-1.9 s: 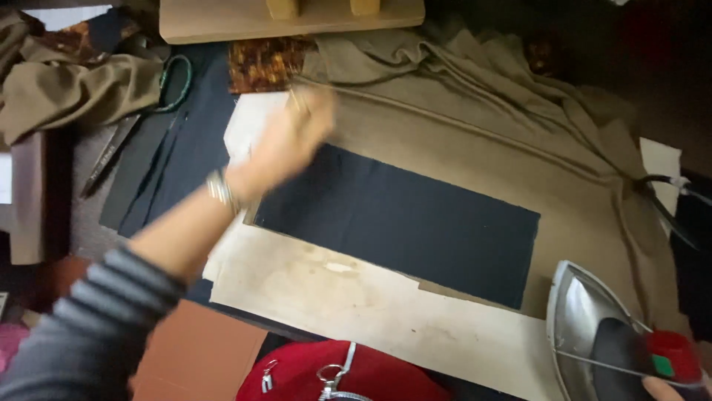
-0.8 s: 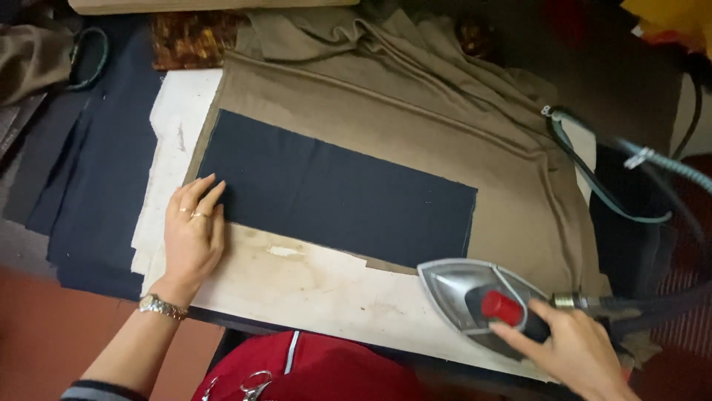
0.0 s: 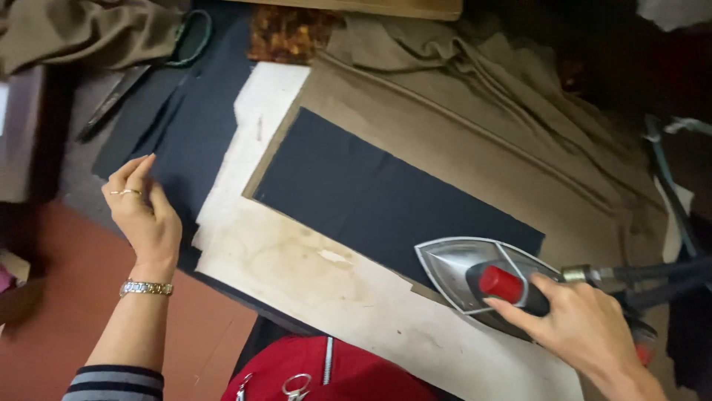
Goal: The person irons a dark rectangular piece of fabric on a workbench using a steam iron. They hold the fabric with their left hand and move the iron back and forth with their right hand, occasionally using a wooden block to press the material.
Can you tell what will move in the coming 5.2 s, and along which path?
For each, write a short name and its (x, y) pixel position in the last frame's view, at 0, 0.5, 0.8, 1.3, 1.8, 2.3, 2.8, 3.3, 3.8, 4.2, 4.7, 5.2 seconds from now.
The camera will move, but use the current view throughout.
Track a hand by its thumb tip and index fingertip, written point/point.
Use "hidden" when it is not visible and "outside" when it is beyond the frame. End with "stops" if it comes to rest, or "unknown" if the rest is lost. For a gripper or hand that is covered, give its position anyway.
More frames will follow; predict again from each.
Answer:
silver steam iron with red knob: (495, 286) (494, 292) (481, 278) (477, 279) (475, 280) (435, 275) (383, 265) (334, 242) (290, 221) (259, 224) (268, 200) (297, 147)
left hand: (145, 186)/(155, 158) (267, 199)/(287, 182) (301, 201)/(318, 181) (306, 196)/(319, 181) (304, 198)/(315, 181) (260, 206)/(271, 189) (244, 211)/(252, 194) (243, 211)/(252, 194) (198, 199)/(203, 175) (172, 196)/(176, 174) stops
right hand: (493, 307)/(542, 313) (497, 305)/(517, 310) (480, 298)/(509, 296) (471, 298)/(511, 290) (466, 298)/(501, 303) (427, 280)/(460, 292) (374, 256)/(413, 270) (323, 235)/(367, 251) (281, 213)/(321, 226) (249, 216)/(287, 225) (250, 190)/(297, 202) (279, 136)/(326, 150)

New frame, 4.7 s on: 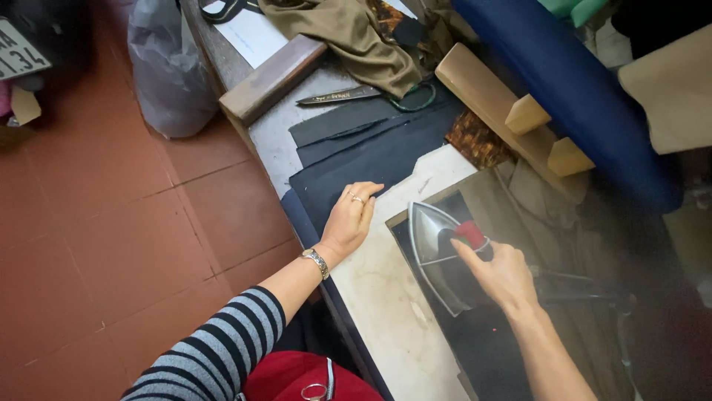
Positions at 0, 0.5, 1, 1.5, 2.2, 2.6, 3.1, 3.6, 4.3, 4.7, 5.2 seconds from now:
silver steam iron with red knob: (454, 255) (480, 229) (463, 249) (480, 294) (541, 396) outside (567, 400) (529, 343) (490, 254) (495, 252) (528, 328)
left hand: (370, 199)/(382, 187) (370, 201)/(382, 190) (370, 201)/(382, 191) (383, 206)/(393, 196) (440, 238)/(453, 228) (471, 263)/(477, 234) (468, 260)/(475, 229) (401, 222)/(410, 194) (382, 211)/(387, 190) stops
right hand: (453, 242)/(472, 270) (477, 215)/(496, 244) (463, 238)/(482, 266) (482, 282)/(497, 309) (549, 393)/outside outside (575, 397)/outside (534, 335)/(543, 366) (494, 235)/(510, 266) (501, 234)/(515, 264) (535, 310)/(546, 350)

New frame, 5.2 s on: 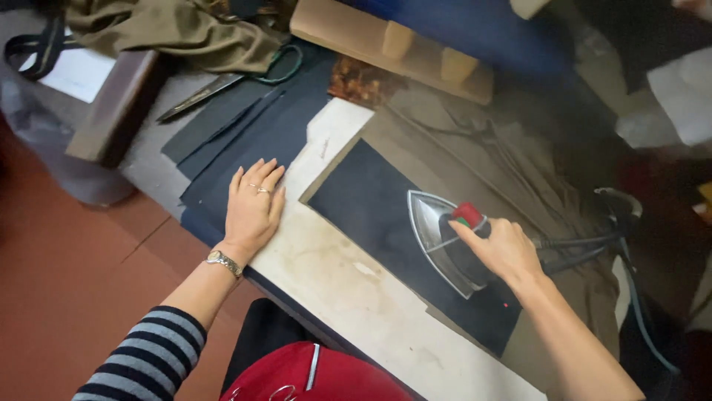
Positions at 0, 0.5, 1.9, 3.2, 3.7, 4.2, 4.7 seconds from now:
silver steam iron with red knob: (456, 239) (521, 285) (394, 176) (450, 241) (519, 282) (500, 299) (486, 310)
left hand: (283, 190)/(283, 168) (384, 190)/(387, 157) (264, 177)/(266, 165) (370, 189)/(374, 161) (380, 196)/(378, 164) (349, 185)/(352, 160) (339, 186)/(341, 166)
right hand: (454, 220)/(480, 252) (525, 272)/(542, 298) (382, 154)/(413, 174) (448, 227)/(472, 252) (524, 271)/(542, 297) (498, 300)/(518, 310) (500, 332)/(507, 326)

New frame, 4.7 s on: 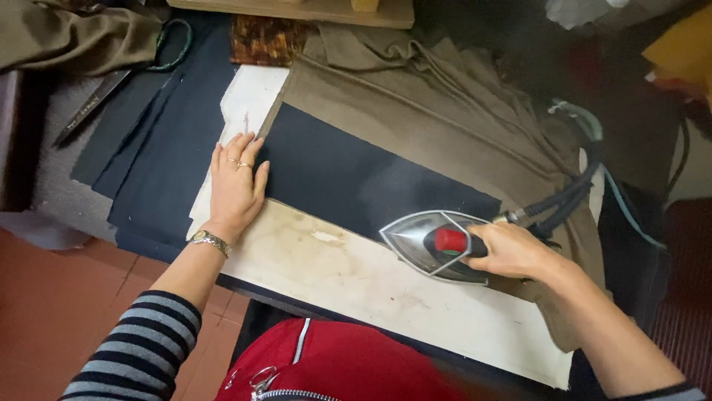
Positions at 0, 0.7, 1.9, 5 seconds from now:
right hand: (463, 263)/(471, 255) (472, 265)/(478, 269) (473, 264)/(485, 265) (478, 262)/(482, 255)

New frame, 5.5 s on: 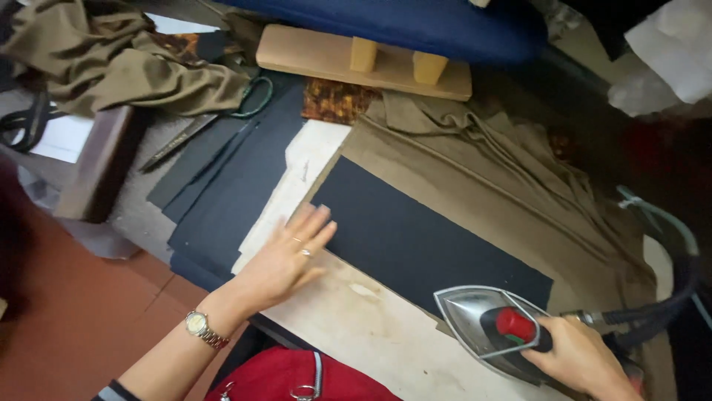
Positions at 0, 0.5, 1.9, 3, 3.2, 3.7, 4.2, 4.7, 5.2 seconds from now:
left hand: (324, 271)/(332, 227) (289, 243)/(285, 206) (288, 242)/(284, 205) (288, 242)/(284, 205) (288, 242)/(284, 205) (290, 243)/(285, 205) (333, 242)/(339, 212) stops
right hand: (523, 351)/(531, 345) (524, 352)/(530, 337) (537, 357)/(544, 318) (538, 356)/(544, 320) (527, 351)/(535, 332) (524, 351)/(532, 344) (523, 352)/(523, 335) (520, 354)/(527, 344) (520, 353)/(527, 343)

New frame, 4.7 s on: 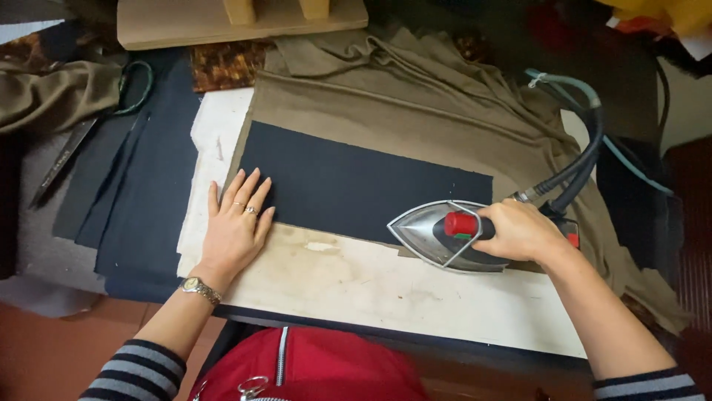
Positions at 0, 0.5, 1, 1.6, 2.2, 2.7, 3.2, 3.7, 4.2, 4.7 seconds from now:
left hand: (272, 209)/(272, 180) (271, 209)/(269, 180) (325, 184)/(321, 149) (352, 192)/(348, 156) (359, 196)/(354, 161) stops

